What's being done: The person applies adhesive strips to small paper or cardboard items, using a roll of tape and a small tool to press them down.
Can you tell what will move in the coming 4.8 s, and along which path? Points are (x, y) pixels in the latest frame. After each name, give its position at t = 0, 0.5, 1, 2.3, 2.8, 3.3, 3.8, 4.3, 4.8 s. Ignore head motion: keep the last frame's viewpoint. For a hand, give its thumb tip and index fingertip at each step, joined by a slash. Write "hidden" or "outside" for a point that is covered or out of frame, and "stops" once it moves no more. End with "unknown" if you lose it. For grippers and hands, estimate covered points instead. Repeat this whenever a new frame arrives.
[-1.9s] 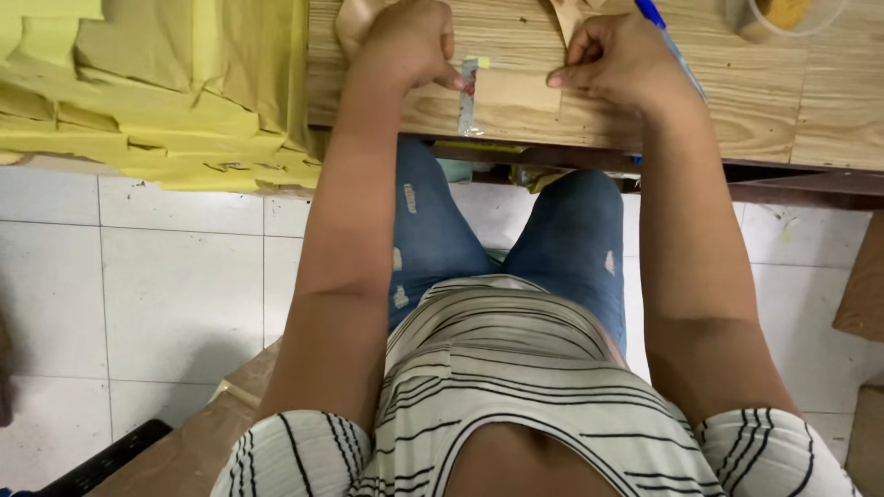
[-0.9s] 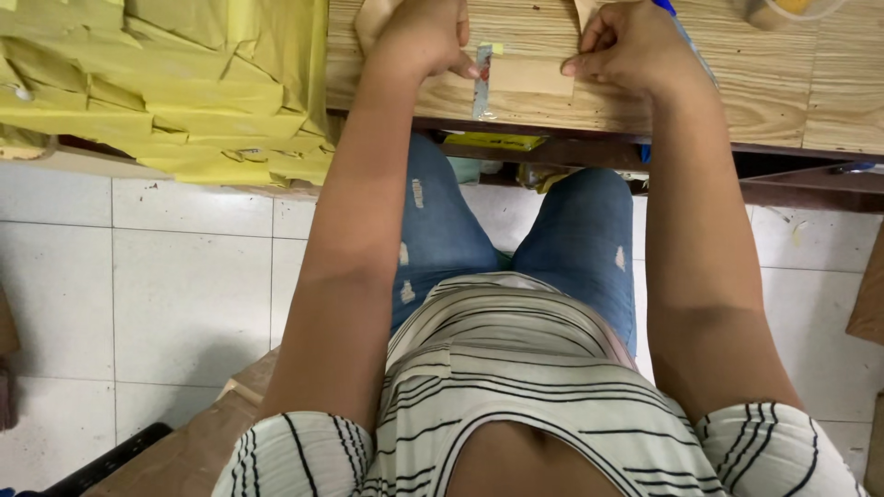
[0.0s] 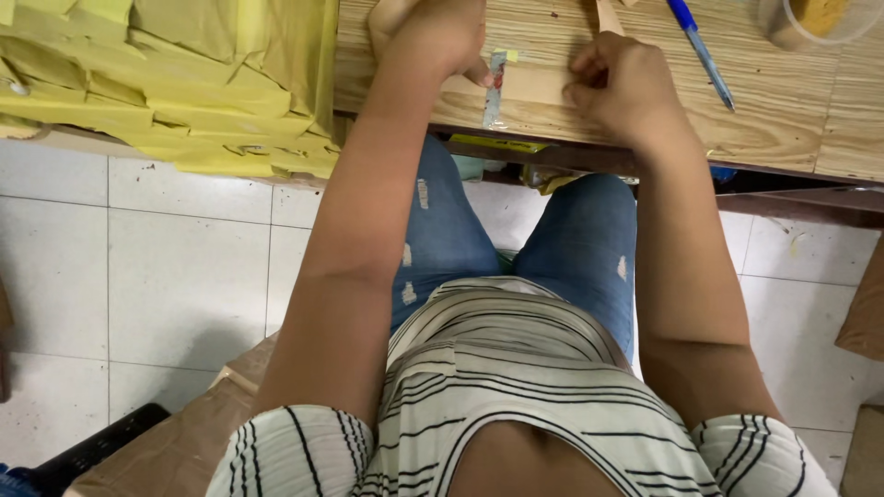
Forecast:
long curled strip of brown tape: (387, 21) (388, 19) (396, 7) (392, 63) (393, 67) (398, 57) (393, 59) (420, 41) (403, 62)
short piece of brown tape: (536, 86) (530, 85) outside hidden hidden hidden hidden hidden hidden
short piece of brown tape: hidden hidden hidden (533, 122) (536, 129) (525, 105) (537, 28) (532, 33) (532, 33)
left hand: (484, 75)/(467, 45) (482, 77)/(466, 35) (482, 72)/(468, 33) (491, 139)/(490, 88) (490, 135)/(494, 90) (494, 147)/(494, 89) (491, 145)/(487, 93) (507, 133)/(496, 86) (501, 140)/(491, 94)
right hand: (578, 89)/(584, 69) (552, 99)/(556, 80) (575, 38)/(581, 14) (561, 126)/(560, 112) (569, 127)/(569, 115) (536, 97)/(557, 75) (557, 48)/(561, 26) (532, 131)/(537, 104) (566, 127)/(563, 102)

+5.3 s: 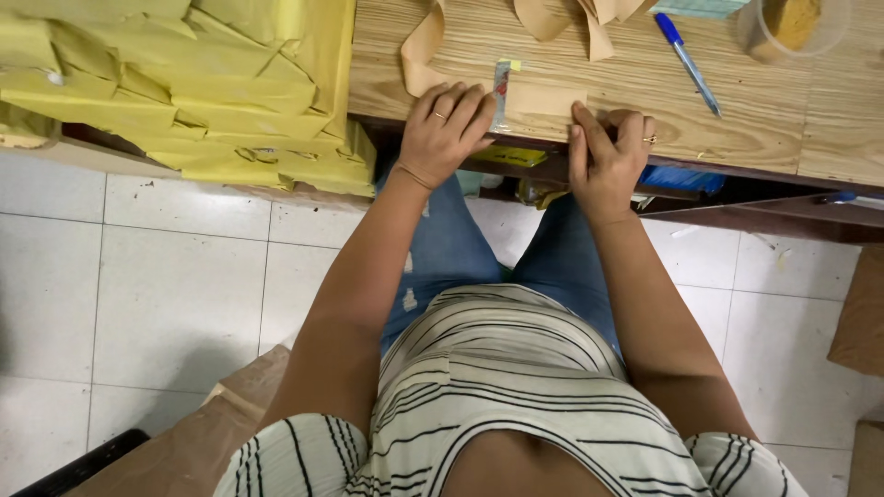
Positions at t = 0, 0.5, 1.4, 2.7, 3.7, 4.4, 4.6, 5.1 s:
long curled strip of brown tape: (418, 58) (421, 53) (432, 47) (439, 45) (440, 43) (441, 41) (464, 40) outside
short piece of brown tape: (547, 98) (540, 95) outside hidden hidden hidden hidden hidden
short piece of brown tape: hidden hidden hidden (549, 93) (535, 95) outside hidden hidden
left hand: (507, 142)/(500, 92) (510, 148)/(502, 94) (526, 152)/(518, 99) (490, 121)/(493, 90) (494, 127)/(498, 93) (500, 133)/(498, 93) (514, 141)/(520, 95) (496, 100)/(467, 46)
right hand: (569, 121)/(566, 97) (559, 103)/(578, 86) (593, 40)/(603, 21) (572, 117)/(566, 99) (559, 103)/(575, 78) outside (542, 109)/(539, 98) (543, 114)/(538, 100)

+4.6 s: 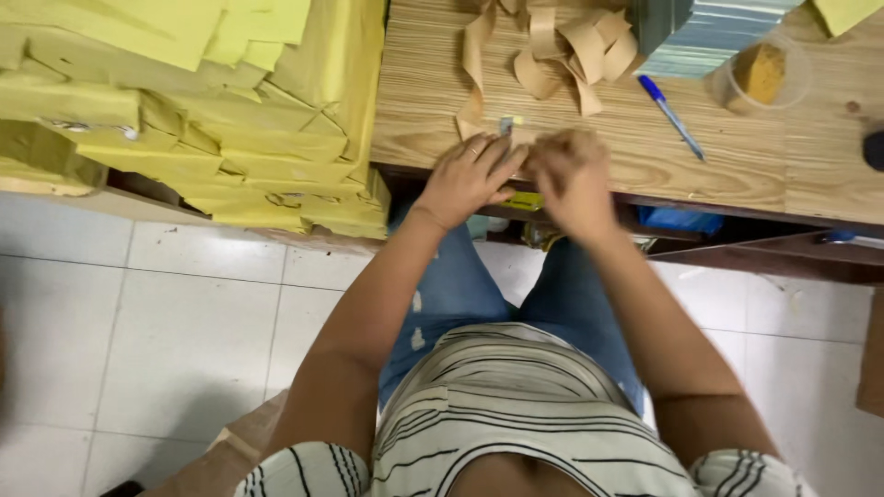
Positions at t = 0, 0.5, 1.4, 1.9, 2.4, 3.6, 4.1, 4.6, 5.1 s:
long curled strip of brown tape: (472, 104) (457, 46) (464, 74) (458, 77) (464, 75) (464, 70) (460, 76) (461, 74) (474, 78)
short piece of brown tape: hidden hidden hidden hidden (549, 146) (548, 146) (535, 148) (476, 170) hidden
left hand: (518, 188)/(522, 149) (502, 153)/(475, 109) (516, 190)/(510, 137) (516, 182)/(507, 132) (510, 177)/(502, 137) (511, 171)/(508, 136) (509, 177)/(507, 140) (499, 171)/(495, 142) (521, 200)/(528, 150)
right hand: (542, 160)/(539, 150) (543, 164)/(539, 152) (707, 142)/(625, 161) (526, 197)/(537, 169) (540, 187)/(567, 152) (541, 182)/(566, 151) (545, 153)/(570, 142) (509, 170)/(509, 156) (528, 157)/(528, 148)

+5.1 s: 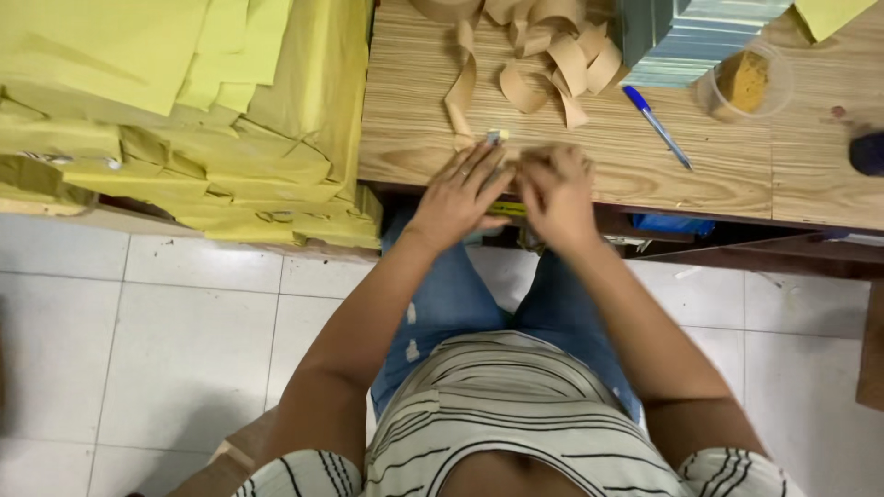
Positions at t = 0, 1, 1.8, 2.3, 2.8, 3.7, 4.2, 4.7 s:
roll of brown paper tape: (445, 7) outside outside (487, 17) stops
long curled strip of brown tape: (460, 97) (473, 149) (499, 78) (456, 135) (393, 74) (403, 100) stops
left hand: (512, 215)/(516, 167) outside unknown
right hand: (516, 174)/(517, 165) (517, 191)/(516, 173) (518, 192)/(517, 173) (520, 190)/(519, 170) (520, 191)/(522, 171) (552, 188)/(549, 174) (559, 186)/(556, 170) (563, 183)/(558, 167)

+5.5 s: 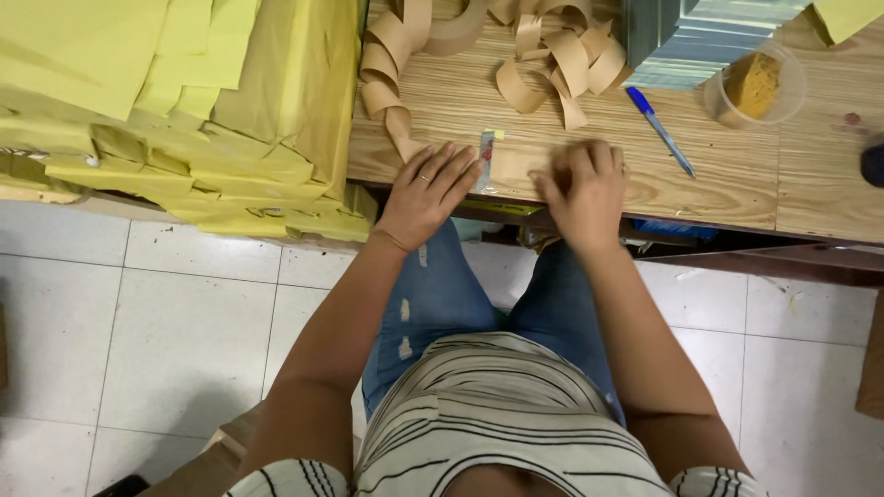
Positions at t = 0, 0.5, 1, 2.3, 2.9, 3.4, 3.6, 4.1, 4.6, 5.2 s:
long curled strip of brown tape: (381, 92) (381, 91) (397, 106) (389, 106) (387, 102) (386, 102) (390, 106) (397, 92) (396, 99) (396, 86)
short piece of brown tape: (519, 166) (435, 255) (600, 113) stops
short piece of brown tape: hidden hidden hidden (518, 157) (507, 151) (561, 65) (583, 83) stops
left hand: (474, 181)/(486, 160) (469, 180)/(479, 161) (492, 191)/(504, 165) (466, 176)/(485, 157) (469, 176)/(484, 155) (468, 181)/(477, 161) (479, 179)/(493, 156) (460, 190)/(472, 152) (460, 189)/(477, 154) (461, 190)/(480, 154)
right hand: (536, 173)/(559, 166) (506, 210)/(504, 198) (501, 198)/(511, 173) (547, 180)/(541, 165) (528, 169)/(548, 152) (560, 105)/(581, 79) (561, 113)/(588, 87) (532, 179)/(529, 163) (541, 177)/(537, 162) (545, 173)/(544, 161)

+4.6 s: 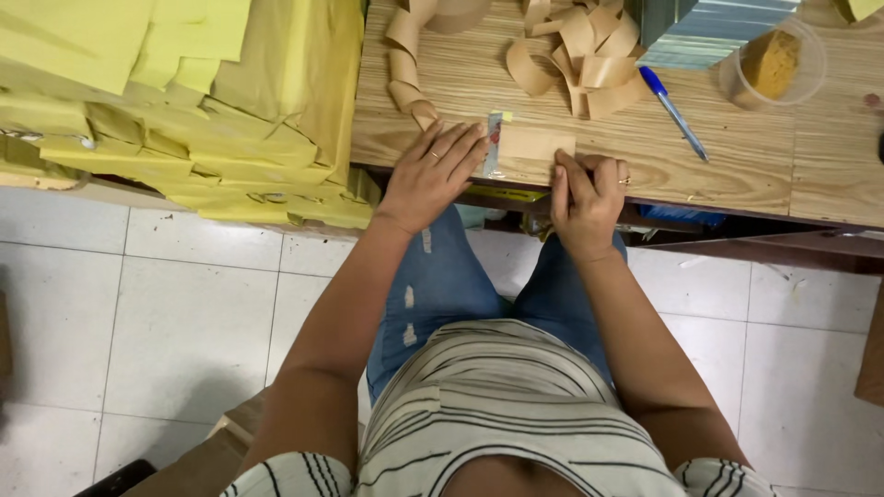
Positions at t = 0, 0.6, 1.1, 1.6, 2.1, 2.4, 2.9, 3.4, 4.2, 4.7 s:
long curled strip of brown tape: (405, 83) (404, 69) (403, 66) (409, 72) (391, 56) (415, 49) (399, 79) (400, 79) (397, 57) (410, 55)
short piece of brown tape: (537, 144) (535, 141) (482, 184) (589, 24) stops
left hand: (469, 177)/(488, 140) (470, 178)/(490, 140) (477, 166)/(485, 141) (485, 184)/(507, 146) (477, 163)/(461, 110) (458, 138)/(452, 114) (481, 168)/(494, 138) (476, 154)/(495, 136) (472, 172)/(492, 146) (481, 180)/(509, 142)
right hand: (555, 164)/(550, 148) (557, 159)/(557, 147) (506, 187)/(511, 180) (525, 157)/(534, 129) (534, 166)/(528, 150) (550, 162)/(545, 146) (560, 162)/(555, 144) (556, 157)/(556, 141) (610, 51)/(631, 17) (509, 182)/(508, 159)

